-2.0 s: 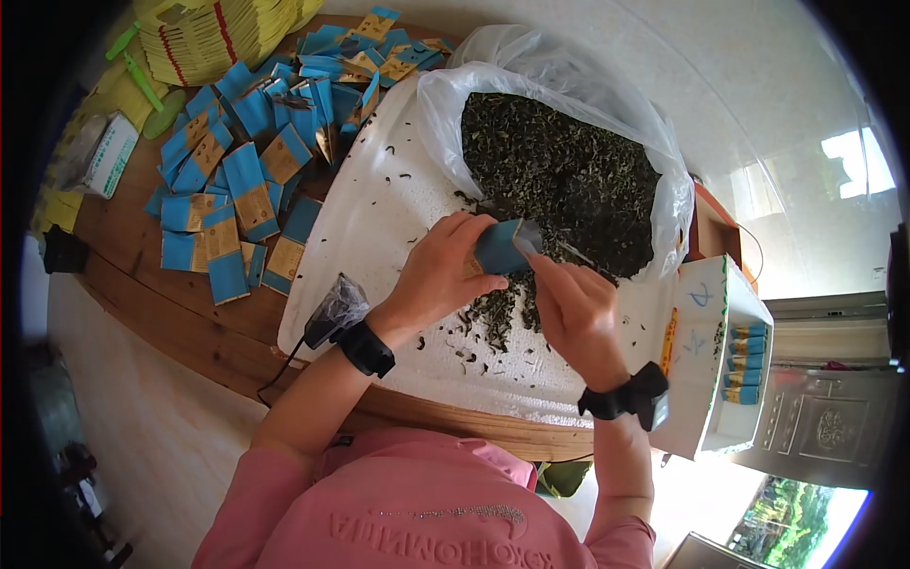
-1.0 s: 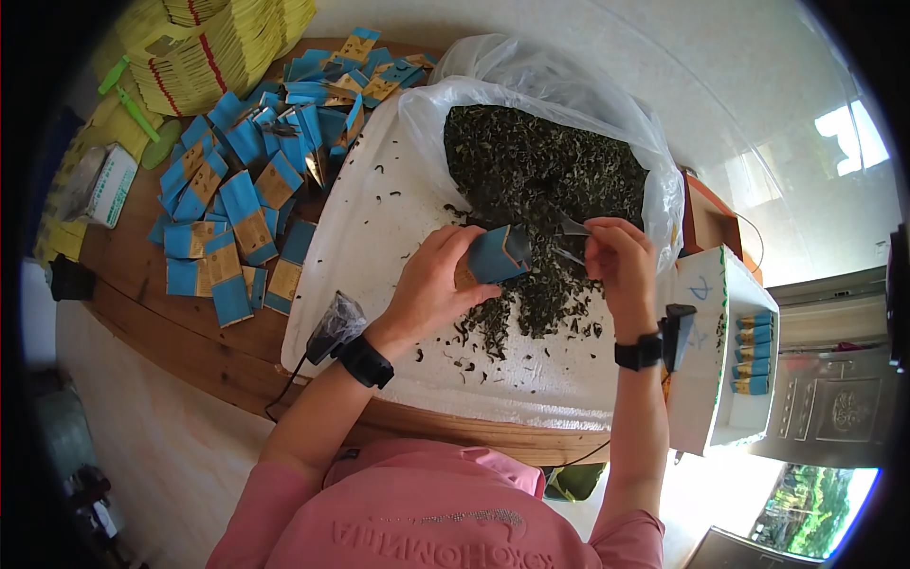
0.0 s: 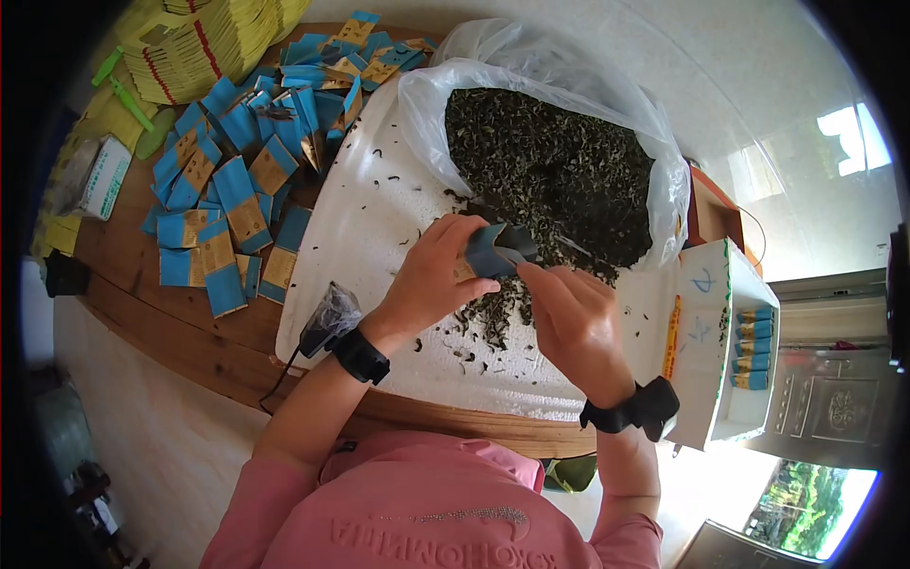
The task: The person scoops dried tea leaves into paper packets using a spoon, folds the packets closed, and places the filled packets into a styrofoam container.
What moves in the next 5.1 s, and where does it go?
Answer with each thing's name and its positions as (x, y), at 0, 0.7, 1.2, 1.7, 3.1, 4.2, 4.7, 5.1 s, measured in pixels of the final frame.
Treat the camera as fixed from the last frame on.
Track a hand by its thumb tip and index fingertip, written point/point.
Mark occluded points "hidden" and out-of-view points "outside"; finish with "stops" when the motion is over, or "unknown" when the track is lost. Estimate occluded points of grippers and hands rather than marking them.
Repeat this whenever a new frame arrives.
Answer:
clear plastic spoon: (512, 256) (546, 201) (563, 225) (512, 242) hidden (526, 287) stops
blue and gold paper packet: (486, 253) (489, 240) (485, 244) (483, 246) (529, 324) (759, 400) stops
left hand: (496, 286)/(485, 224) (490, 276)/(479, 216) (492, 280)/(480, 218) (497, 280)/(482, 218) (527, 359)/(531, 308) (480, 268)/(482, 255) (473, 262)/(474, 252) (474, 264)/(475, 256)
right hand: (545, 282)/(531, 270) (566, 200)/(556, 196) (605, 229)/(590, 220) (552, 266)/(541, 247) (587, 344)/(592, 333) (763, 399)/(760, 400) (759, 397)/(756, 396) (757, 395)/(759, 392)

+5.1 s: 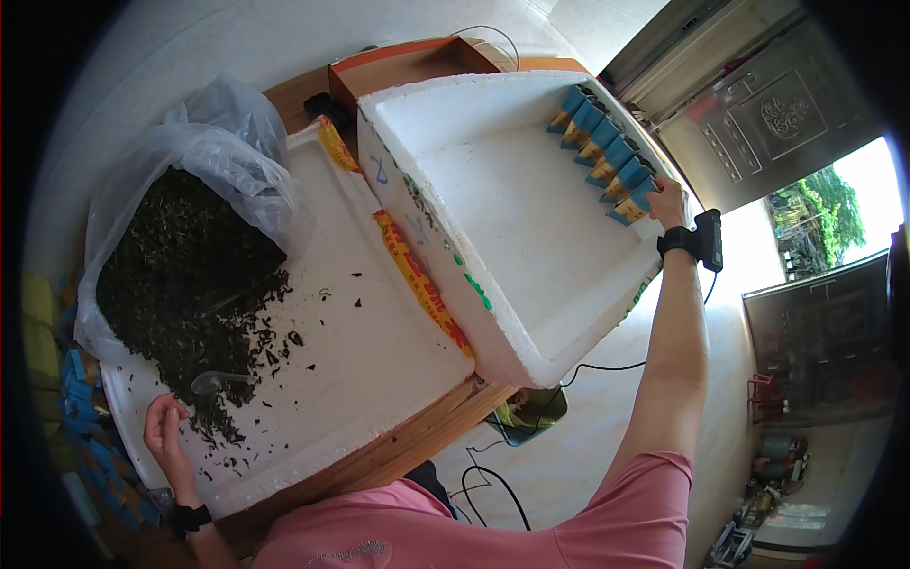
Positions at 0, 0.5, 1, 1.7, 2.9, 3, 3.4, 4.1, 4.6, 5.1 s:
left hand: (169, 408)/(172, 397) (157, 431)/(156, 418) (173, 494)/(165, 487) outside outside outside outside outside stops
right hand: (650, 191)/(652, 183) (664, 149)/(663, 136) (233, 382)/(227, 372) (220, 485)/(215, 481) (236, 500)/(226, 505) (236, 501)/(225, 504) (244, 498)/(228, 498) stops

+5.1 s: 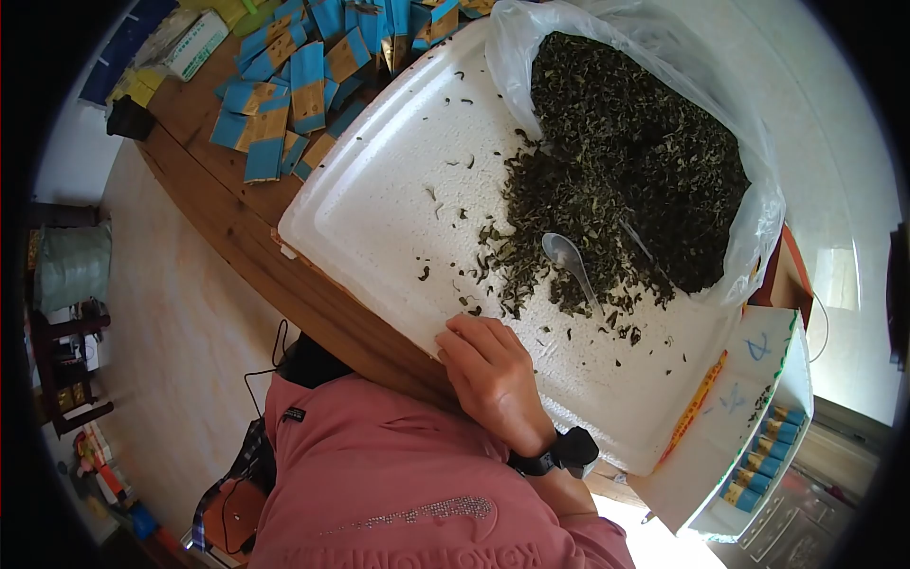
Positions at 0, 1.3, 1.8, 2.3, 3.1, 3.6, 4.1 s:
blue and gold paper packet: (267, 135) (267, 135) (275, 139) (297, 124) (481, 293) (470, 296) (483, 256)
left hand: (304, 480)/(303, 479) (288, 145)/(253, 110) (250, 149)/(286, 131) (287, 158)/(300, 90) (459, 319)/(512, 273) (446, 317)/(495, 279) (449, 292)/(489, 235)
right hand: (451, 355)/(447, 338) (602, 312)/(607, 307) (605, 310)/(608, 305) (612, 309)/(619, 295) (478, 342)/(479, 328) (446, 353)/(481, 321) (591, 334)/(598, 315)

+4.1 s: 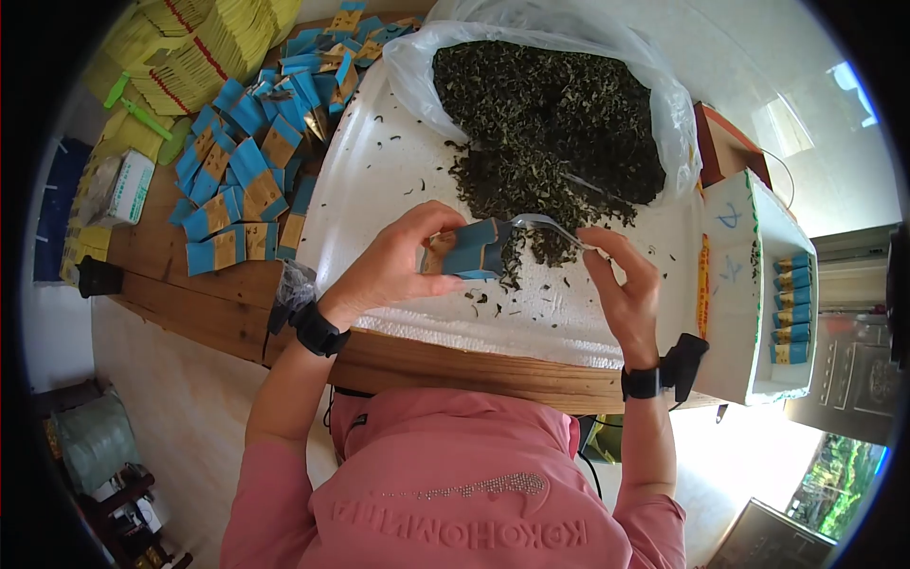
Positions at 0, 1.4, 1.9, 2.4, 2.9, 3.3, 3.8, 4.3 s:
clear plastic spoon: (543, 223) (543, 223) (543, 223) (547, 216) (567, 192) (565, 190) (529, 170) (560, 168)
blue and gold paper packet: (466, 250) (472, 240) (475, 230) (452, 203) (467, 172) (495, 184) (502, 191) (486, 183)
left hand: (454, 289)/(463, 231) (460, 259)/(472, 211) (462, 251)/(464, 203) (444, 223)/(441, 177) (445, 179)/(454, 165) (479, 206)/(481, 175) (500, 218)/(498, 168) (485, 217)/(480, 162)
right hand: (577, 266)/(575, 249) (468, 283)/(458, 258) (573, 252)/(575, 218) (586, 239)/(586, 236) (586, 203)/(584, 200) (587, 198)/(582, 198) (580, 191)/(574, 178) (612, 194)/(608, 184)

